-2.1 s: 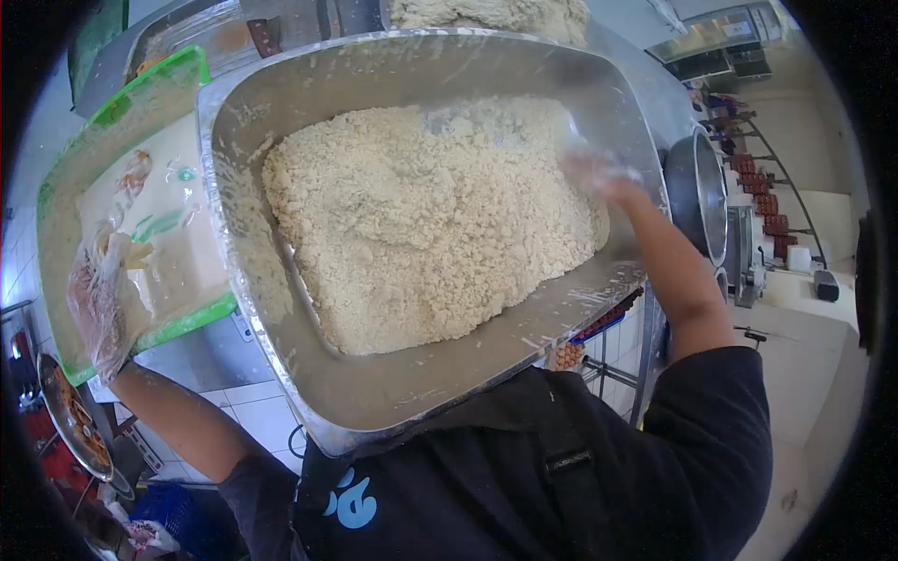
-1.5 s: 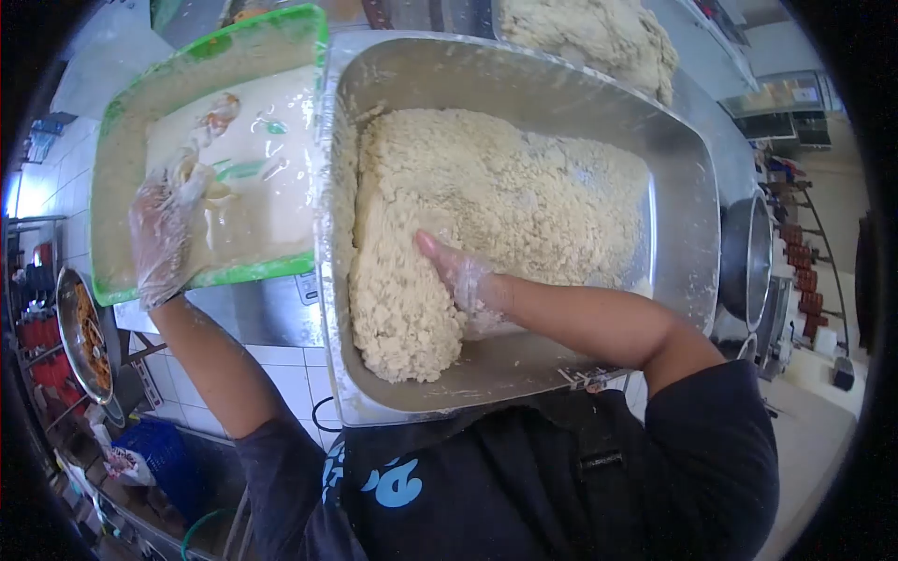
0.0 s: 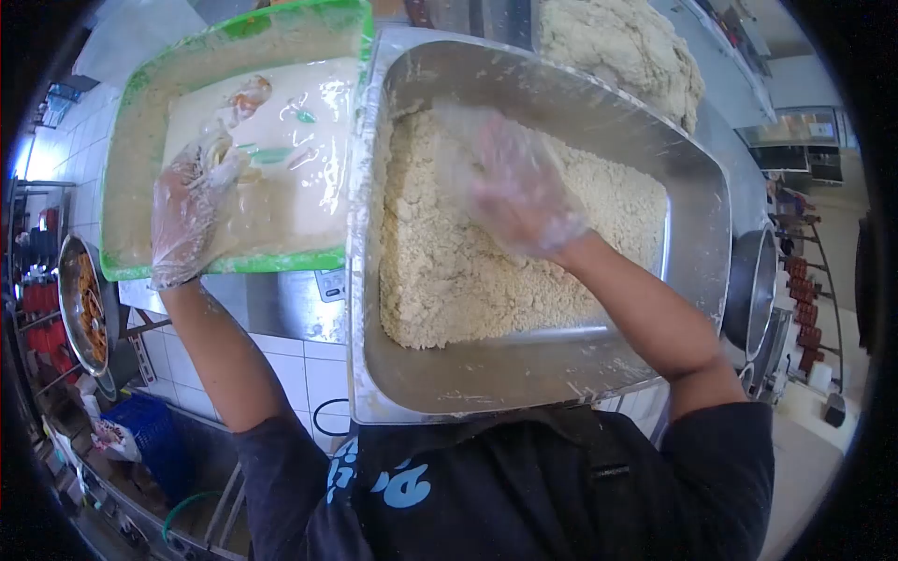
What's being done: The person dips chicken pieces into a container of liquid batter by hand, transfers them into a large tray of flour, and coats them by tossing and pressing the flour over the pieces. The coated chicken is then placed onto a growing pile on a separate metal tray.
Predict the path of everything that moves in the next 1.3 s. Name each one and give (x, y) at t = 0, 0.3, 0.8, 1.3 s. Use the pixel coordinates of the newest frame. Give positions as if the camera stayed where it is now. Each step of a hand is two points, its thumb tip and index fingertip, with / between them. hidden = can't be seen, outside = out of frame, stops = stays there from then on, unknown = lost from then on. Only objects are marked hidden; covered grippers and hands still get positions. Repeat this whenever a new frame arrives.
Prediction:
chicken piece: (470, 168) (451, 194) (428, 339) hidden
right hand: (449, 186)/(454, 146) (450, 189)/(447, 142) (403, 313)/(395, 310) (589, 213)/(572, 176)

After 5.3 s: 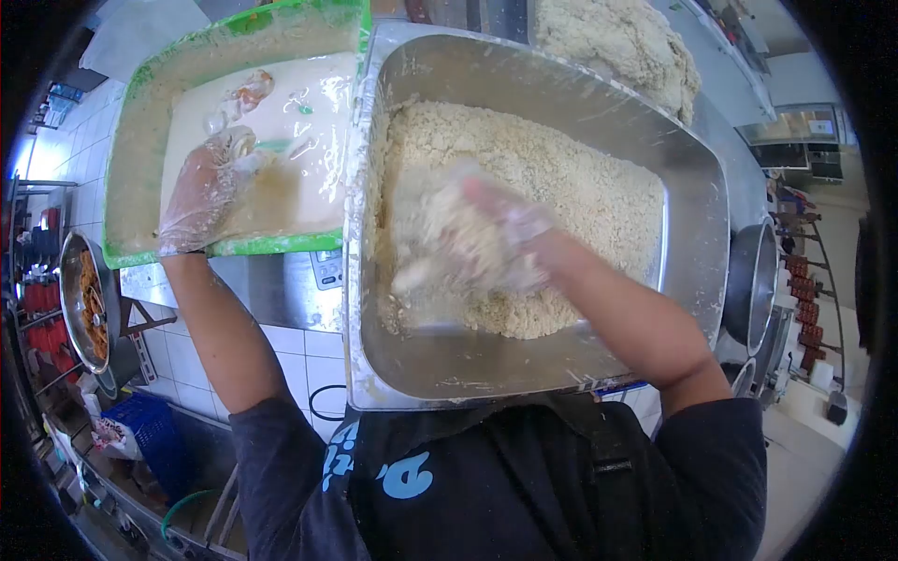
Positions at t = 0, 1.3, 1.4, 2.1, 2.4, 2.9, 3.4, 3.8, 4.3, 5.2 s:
chicken piece: (452, 241) (511, 209) (500, 211) (659, 148) (804, 105) (702, 55) (659, 37) hidden hidden hidden
chicken piece: (244, 98) (244, 98) (244, 98) (244, 98) (244, 98) (244, 98) (244, 98) (244, 98) (272, 83) (199, 123)
right hand: (465, 176)/(451, 204) (486, 172)/(499, 164) (486, 198)/(492, 180) (685, 161)/(690, 122) unknown

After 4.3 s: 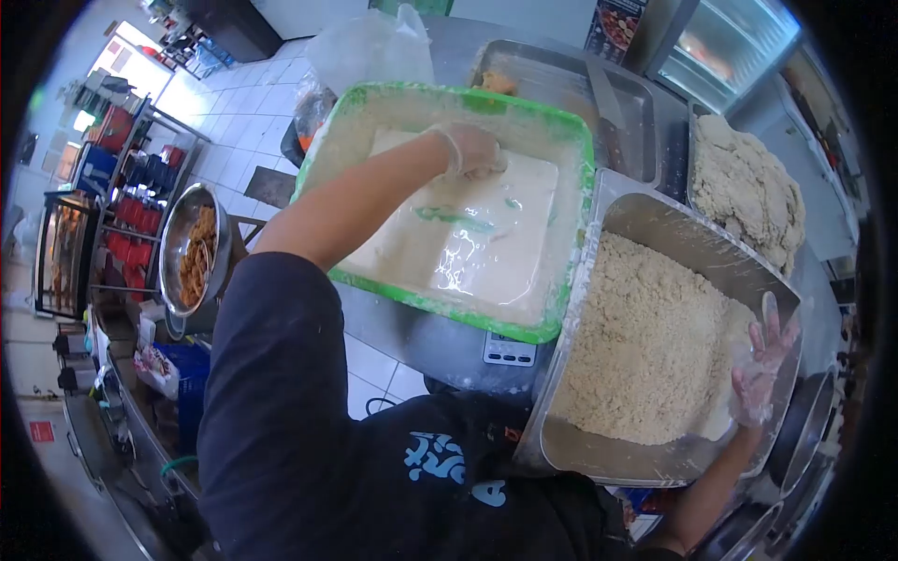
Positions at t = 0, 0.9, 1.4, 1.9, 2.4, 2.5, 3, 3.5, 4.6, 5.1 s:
chicken piece: (484, 165) (412, 174) (395, 176) (387, 237) (411, 225) (395, 219) (432, 253) (426, 269) (426, 265) (417, 251)
left hand: (481, 170)/(480, 170) (368, 168)/(369, 159) (412, 156)/(416, 149) (387, 226)/(388, 220) (393, 197)/(381, 181) (378, 191)/(364, 179) (438, 247)/(423, 236) (442, 272)/(424, 264) (436, 272)/(414, 261) (379, 214)/(360, 203)
right hand: (737, 373)/(796, 309) (735, 362)/(777, 321) (739, 372)/(778, 336) (733, 372)/(771, 333) (731, 369)/(765, 333) (730, 367)/(766, 330) (731, 367)/(762, 333) (729, 369)/(761, 332) (730, 382)/(760, 349) (731, 370)/(753, 338)

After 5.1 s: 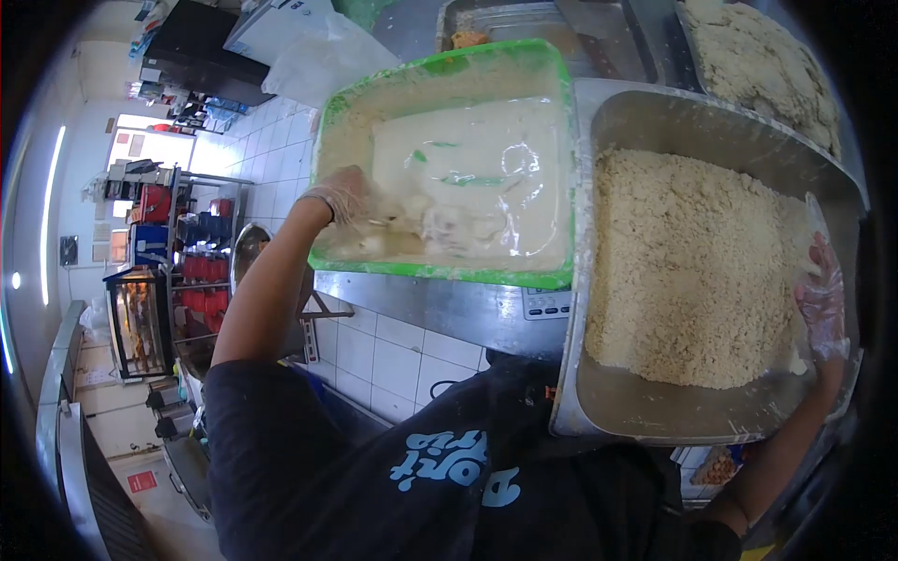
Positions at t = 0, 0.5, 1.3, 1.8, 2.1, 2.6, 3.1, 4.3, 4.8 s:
chicken piece: (435, 224) (447, 231) (368, 223) (396, 213) (379, 199) (420, 208) (330, 221) (655, 291) (634, 368)
left hand: (385, 201)/(368, 196) (456, 231)/(438, 228) (361, 194)/(348, 192) (379, 205)/(377, 197) (378, 186)/(377, 182) (393, 185)/(368, 186) (321, 213)/(304, 191) (397, 210)/(384, 196) (398, 213)/(390, 193)
right hand: (800, 284)/(819, 238) (795, 283)/(816, 234) (802, 311)/(821, 252) (806, 295)/(830, 241) (804, 297)/(827, 240) (821, 316)/(841, 255) unknown

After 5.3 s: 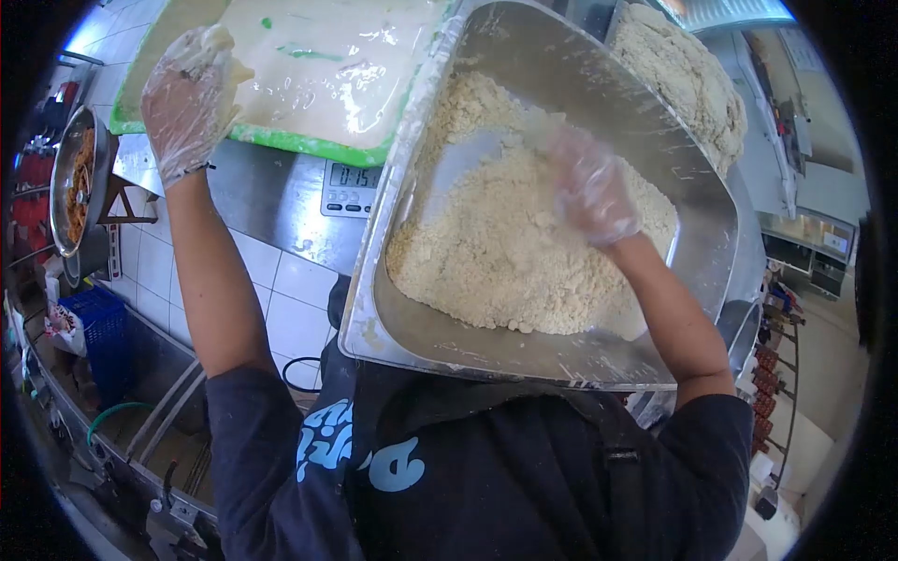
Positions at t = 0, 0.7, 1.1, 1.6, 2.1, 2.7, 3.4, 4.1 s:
chicken piece: (530, 189) (470, 241) (515, 204) (438, 287) (540, 209) (430, 255) hidden hidden
left hand: (222, 59)/(216, 40) (223, 66)/(227, 41) (226, 68)/(221, 42) (230, 66)/(227, 43) (226, 57)/(228, 42) (231, 60)/(230, 40) (231, 57)/(235, 39) (234, 58)/(238, 40)
right hand: (536, 188)/(526, 145) (466, 260)/(448, 223) (552, 231)/(524, 194) (432, 290)/(414, 262) (589, 208)/(579, 203) (430, 193)/(415, 200) (563, 226)/(558, 182) (505, 150)/(514, 148)

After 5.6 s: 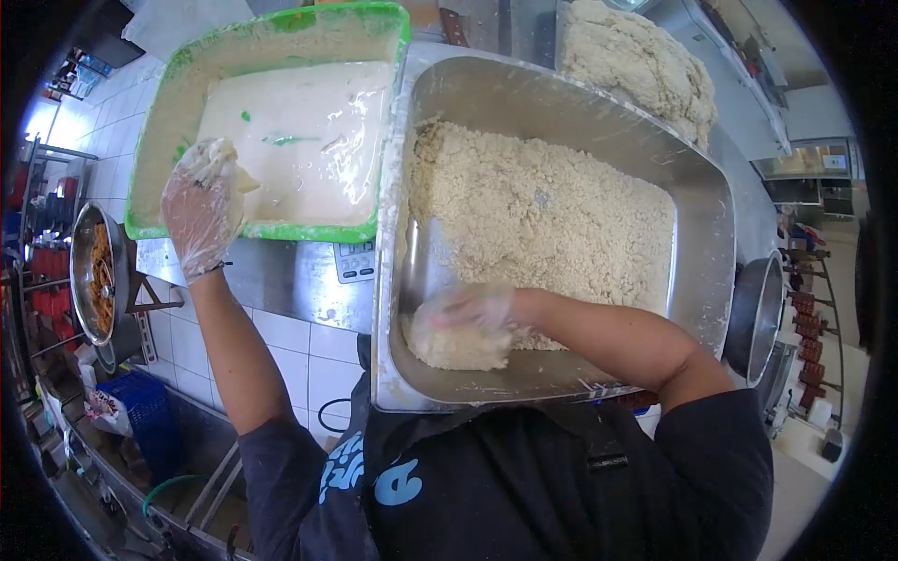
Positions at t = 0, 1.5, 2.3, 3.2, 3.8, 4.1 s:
chicken piece: (460, 344) (452, 222) (466, 244) (495, 226) (510, 217) (560, 178)
right hand: (436, 321)/(432, 323) (429, 227)/(433, 168) (492, 192)/(479, 209) (548, 177)/(540, 149) (500, 208)/(510, 184) (585, 195)/(580, 179)

